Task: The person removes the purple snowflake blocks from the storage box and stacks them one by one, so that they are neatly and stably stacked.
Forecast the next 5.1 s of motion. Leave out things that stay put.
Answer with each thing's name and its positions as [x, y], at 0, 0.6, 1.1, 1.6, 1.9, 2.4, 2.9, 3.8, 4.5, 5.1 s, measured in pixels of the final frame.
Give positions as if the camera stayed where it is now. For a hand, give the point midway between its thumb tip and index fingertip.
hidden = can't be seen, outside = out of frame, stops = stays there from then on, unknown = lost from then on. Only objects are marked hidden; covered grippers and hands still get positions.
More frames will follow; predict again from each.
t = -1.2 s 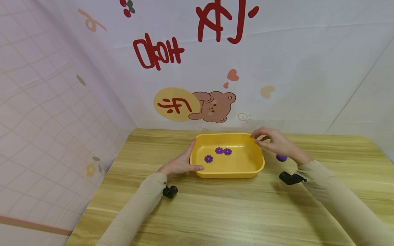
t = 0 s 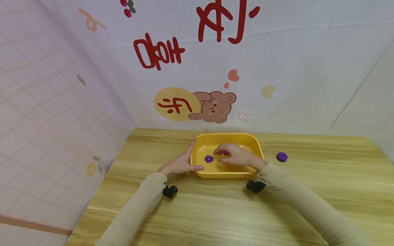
purple snowflake block: [209, 159] [209, 159] [209, 159] [209, 160] [209, 162] [208, 163] [208, 156] [221, 153] [241, 147] [259, 147]
right hand: [217, 158] [206, 160] [208, 160] [208, 163] [208, 164] [207, 165] [208, 159] [221, 155] [241, 149] [260, 149]

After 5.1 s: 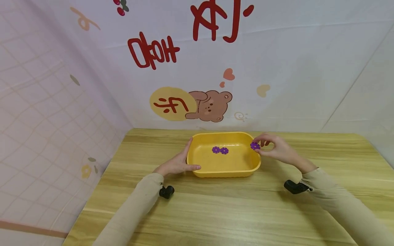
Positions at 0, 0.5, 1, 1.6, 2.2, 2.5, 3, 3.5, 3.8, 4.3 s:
purple snowflake block: [255, 146] [267, 144] [276, 144] [283, 148] [280, 151] stops
right hand: [256, 148] [269, 147] [277, 146] [283, 149] [280, 153] [280, 154] [279, 155] [279, 153] [278, 148] [269, 140]

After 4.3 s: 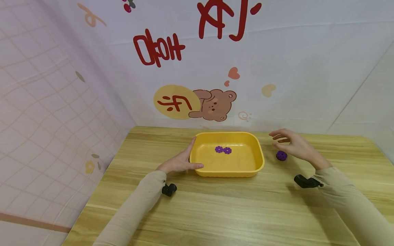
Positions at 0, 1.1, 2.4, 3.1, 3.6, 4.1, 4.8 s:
right hand: [273, 140] [239, 130] [221, 147] [219, 152] [217, 153] [217, 156] [217, 157]

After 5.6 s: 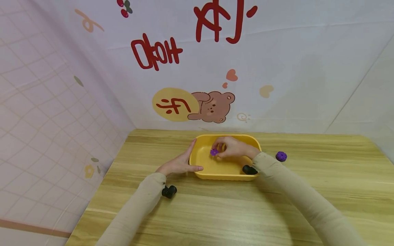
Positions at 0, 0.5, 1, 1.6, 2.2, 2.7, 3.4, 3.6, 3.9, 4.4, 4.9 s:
purple snowflake block: [214, 152] [214, 146] [216, 145] [228, 146] [246, 147] [259, 147] [277, 149] [281, 150] [282, 152] stops
right hand: [215, 154] [215, 149] [217, 147] [230, 147] [248, 149] [261, 149] [279, 151] [282, 151] [284, 154] stops

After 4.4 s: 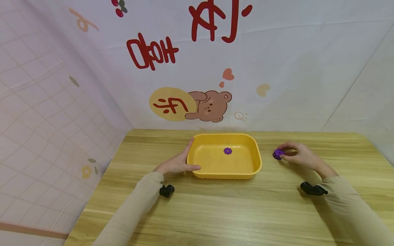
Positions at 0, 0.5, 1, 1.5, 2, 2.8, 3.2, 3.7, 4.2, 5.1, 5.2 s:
right hand: [281, 154] [280, 154] [280, 152] [275, 143] [262, 138] [242, 132] [231, 136] [225, 140] [225, 145] [224, 152] [223, 153]

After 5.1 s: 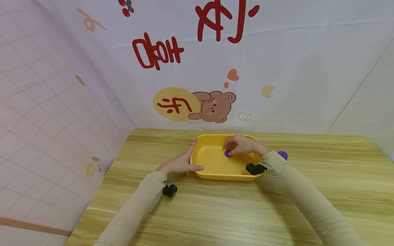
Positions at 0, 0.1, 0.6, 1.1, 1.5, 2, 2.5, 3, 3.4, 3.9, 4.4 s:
purple snowflake block: [228, 154] [227, 154] [225, 156] [225, 157] [226, 158] [224, 157] [222, 154] [224, 148] [233, 148] [244, 150] [255, 147]
right hand: [227, 153] [227, 154] [226, 157] [226, 159] [226, 159] [224, 159] [223, 156] [225, 151] [233, 150] [245, 151] [255, 149]

